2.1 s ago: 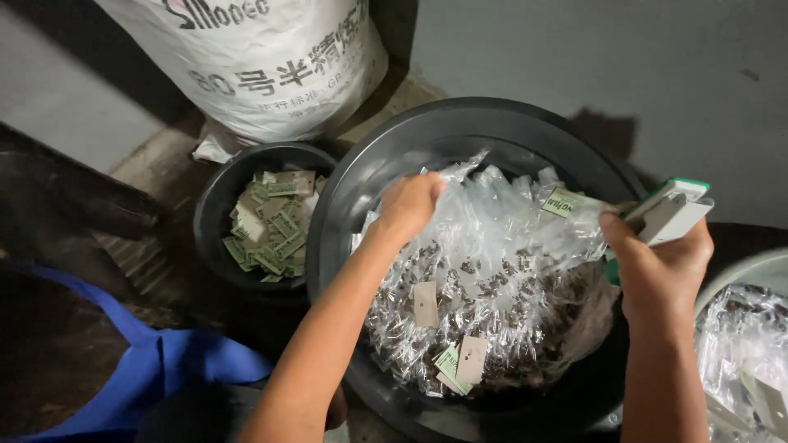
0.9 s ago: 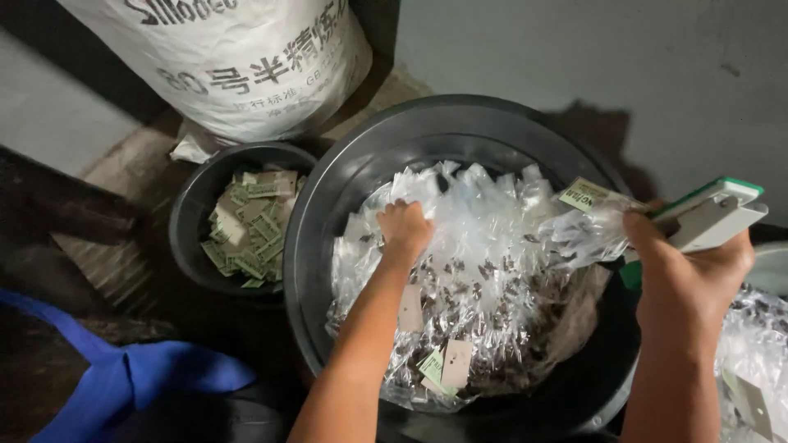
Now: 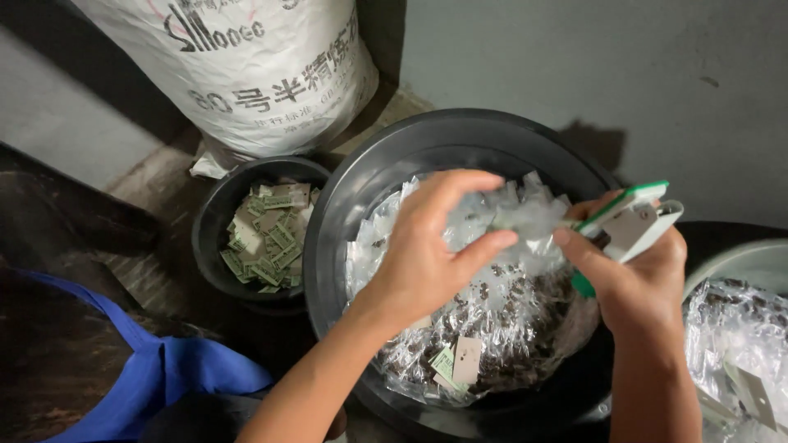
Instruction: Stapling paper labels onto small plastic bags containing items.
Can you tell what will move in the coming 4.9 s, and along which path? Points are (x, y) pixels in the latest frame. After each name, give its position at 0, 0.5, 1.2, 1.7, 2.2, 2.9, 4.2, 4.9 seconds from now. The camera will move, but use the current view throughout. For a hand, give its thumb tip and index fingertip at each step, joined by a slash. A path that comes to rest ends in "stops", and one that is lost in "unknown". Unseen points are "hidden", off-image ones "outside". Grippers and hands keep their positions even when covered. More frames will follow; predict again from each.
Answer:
green and white stapler: (625, 229) (628, 224) (649, 215) (704, 227) (675, 217) (635, 226) (602, 219) (608, 218)
labeled bunch of small plastic bags: (523, 228) (526, 239) (529, 236) (621, 201) (573, 210) (536, 215) (522, 260) (517, 244)
left hand: (515, 238)/(507, 199) (505, 244)/(501, 226) (497, 222)/(496, 224) (491, 189)/(472, 208) (452, 187)/(455, 189) (556, 211)/(534, 132) (518, 258)/(512, 242) (496, 257)/(480, 248)
right hand: (560, 234)/(584, 218) (578, 220)/(607, 198) (601, 204)/(606, 199) (667, 210)/(706, 185) (620, 215)/(652, 197) (572, 222)/(593, 210) (595, 193)/(594, 212) (566, 201)/(575, 204)

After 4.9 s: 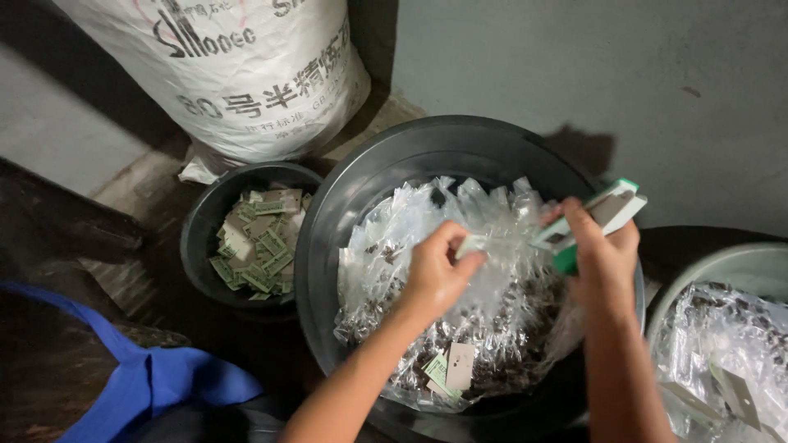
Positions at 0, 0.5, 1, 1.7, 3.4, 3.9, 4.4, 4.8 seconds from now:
green and white stapler: (596, 220) (540, 227) (529, 226) (547, 225) hidden (532, 233) (590, 216) (557, 216)
labeled bunch of small plastic bags: (507, 246) (482, 231) (479, 231) (492, 259) hidden hidden hidden hidden
green paper label with plastic bags: (411, 308) (411, 308) (411, 308) (411, 308) (420, 314) (467, 206) (529, 187) (499, 199)
left hand: (487, 259)/(471, 250) (502, 262)/(451, 195) (445, 237)/(444, 235) (482, 255)/(488, 236) (413, 308)/(417, 296) (466, 206)/(468, 195) (403, 209)/(407, 212) (453, 170)/(451, 174)
right hand: (555, 204)/(564, 207) (502, 244)/(523, 225) (515, 246)/(526, 228) (512, 249)/(538, 233) (676, 276)/(682, 283) (499, 235)/(515, 217) (557, 212)/(572, 207) (519, 225)/(540, 210)

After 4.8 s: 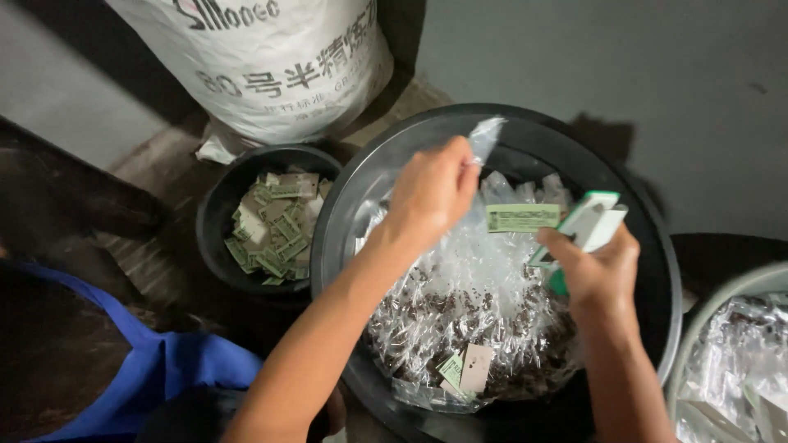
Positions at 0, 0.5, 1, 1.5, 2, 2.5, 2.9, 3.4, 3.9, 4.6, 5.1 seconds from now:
green and white stapler: (584, 230) (645, 242) (642, 243) (579, 241) (636, 242) (620, 238) (629, 252) (672, 245) (611, 242) (681, 230) (633, 233)
green paper label with plastic bags: (523, 218) (572, 216) (576, 211) (548, 235) (579, 216) (556, 229) (541, 243) (541, 256) (551, 299) (596, 196) (544, 232)
left hand: (472, 173)/(469, 178) (588, 227)/(568, 151) (572, 260)/(524, 198) (536, 262)/(545, 192) (552, 208)/(524, 171) (551, 267)/(529, 241) (563, 240)/(573, 220) (528, 256)/(531, 241) (560, 294)/(555, 286) (416, 232)/(417, 236) (485, 188)/(455, 195)
right hand: (540, 237)/(564, 222) (590, 229)/(614, 224) (587, 228)/(597, 222) (550, 264)/(568, 240) (581, 224)/(612, 224) (566, 234)/(594, 238) (572, 251)/(599, 228) (661, 215)/(674, 202) (602, 212)/(601, 236) (635, 213)/(656, 205) (579, 244)/(610, 228)

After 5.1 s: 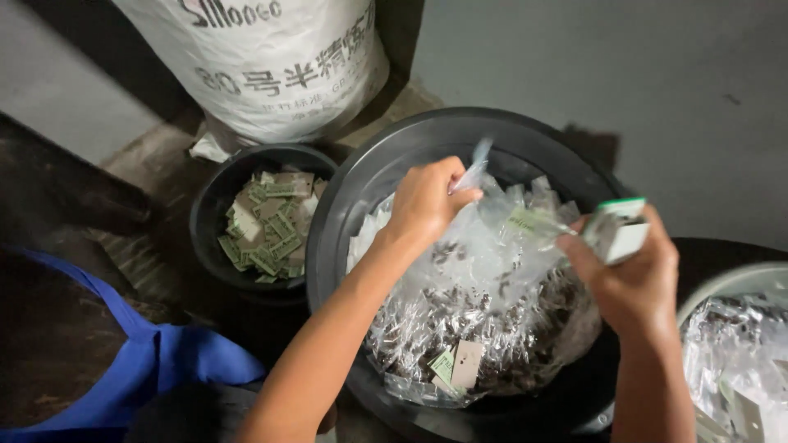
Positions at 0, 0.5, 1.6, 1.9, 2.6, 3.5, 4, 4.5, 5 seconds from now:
green and white stapler: (616, 230) (604, 233) (640, 244) (596, 240) (663, 224) (617, 235) (613, 239) (601, 236) (595, 236)
green paper label with plastic bags: (532, 226) (532, 227) (539, 257) (540, 280) (579, 203) (541, 207) (542, 235) (534, 247) (529, 272)
left hand: (476, 186)/(447, 193) (511, 185)/(514, 191) (524, 265)/(523, 259) (530, 287)/(538, 282) (424, 194)/(411, 196) (542, 245)/(509, 256) (547, 221)/(562, 215) (531, 237)/(546, 229) (548, 278)/(540, 260)
right hand: (565, 241)/(594, 225) (561, 244)/(584, 231) (620, 219)/(619, 229) (588, 208)/(594, 247) (615, 219)/(637, 212) (556, 233)/(593, 217) (556, 239)/(585, 220) (555, 238)/(581, 222) (581, 209)/(583, 232)

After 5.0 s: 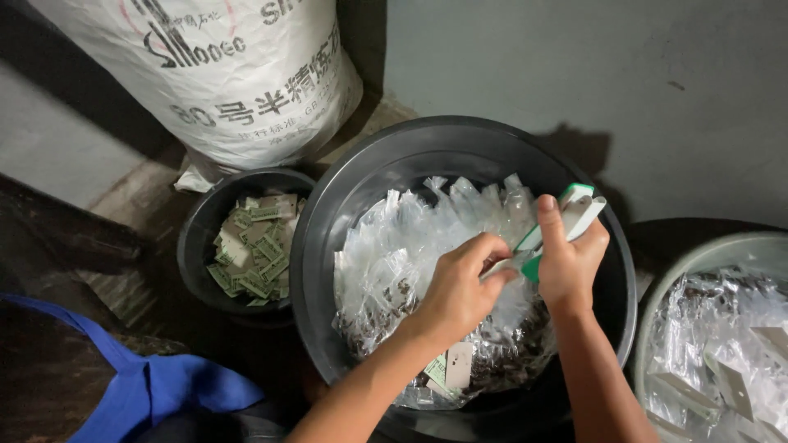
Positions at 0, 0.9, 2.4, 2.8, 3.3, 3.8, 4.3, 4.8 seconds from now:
green and white stapler: (561, 225) (537, 229) (511, 228) (515, 225) (511, 246) (496, 247) (702, 253) outside
green paper label with plastic bags: (502, 267) (494, 268) (466, 240) (471, 234) (460, 245) (466, 263) (574, 288) outside
left hand: (518, 271)/(509, 254) (498, 281)/(486, 274) (440, 239)/(432, 230) (449, 232)/(447, 207) (483, 265)/(454, 180) (467, 279)/(472, 272) (469, 360)/(466, 358) (431, 352)/(435, 340)
right hand: (544, 202)/(551, 223) (525, 205)/(530, 224) (490, 245)/(503, 234) (492, 246)/(510, 226) (484, 253)/(492, 248) (490, 268)/(500, 247) (651, 268)/(671, 251) outside

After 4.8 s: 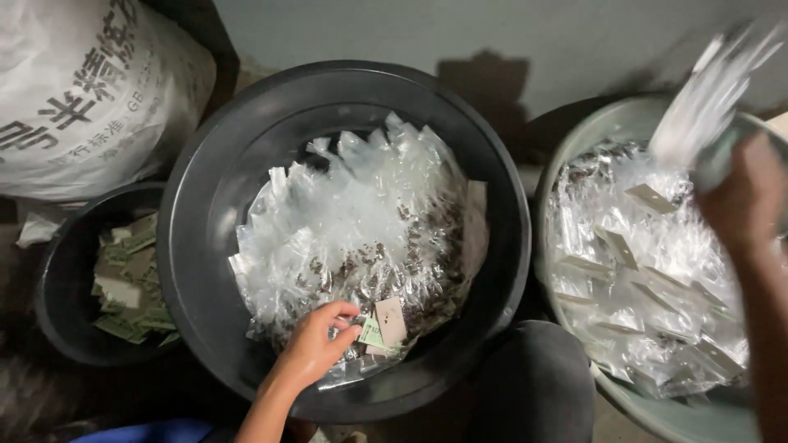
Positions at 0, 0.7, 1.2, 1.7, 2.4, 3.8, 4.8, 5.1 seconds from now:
green and white stapler: (726, 154) (603, 186) (387, 194) (486, 130) (415, 159) (420, 174) (456, 141) (453, 147)
green paper label with plastic bags: (390, 320) (392, 320) (355, 201) (428, 122) (359, 173) (391, 234) (399, 140) (389, 151)
left hand: (355, 327)/(359, 313) (385, 291)/(386, 301) (362, 206)/(346, 200) (330, 194)/(325, 222) (310, 186)/(321, 195) (393, 235)/(378, 233) (272, 260)/(278, 251) (277, 220)/(268, 225)
right hand: (712, 151)/(730, 147) (561, 185)/(577, 170) (331, 213)/(358, 183) (444, 126)/(467, 95) (375, 171)/(395, 156) (398, 149)/(412, 175) (416, 141)/(439, 131) (409, 147)/(426, 132)

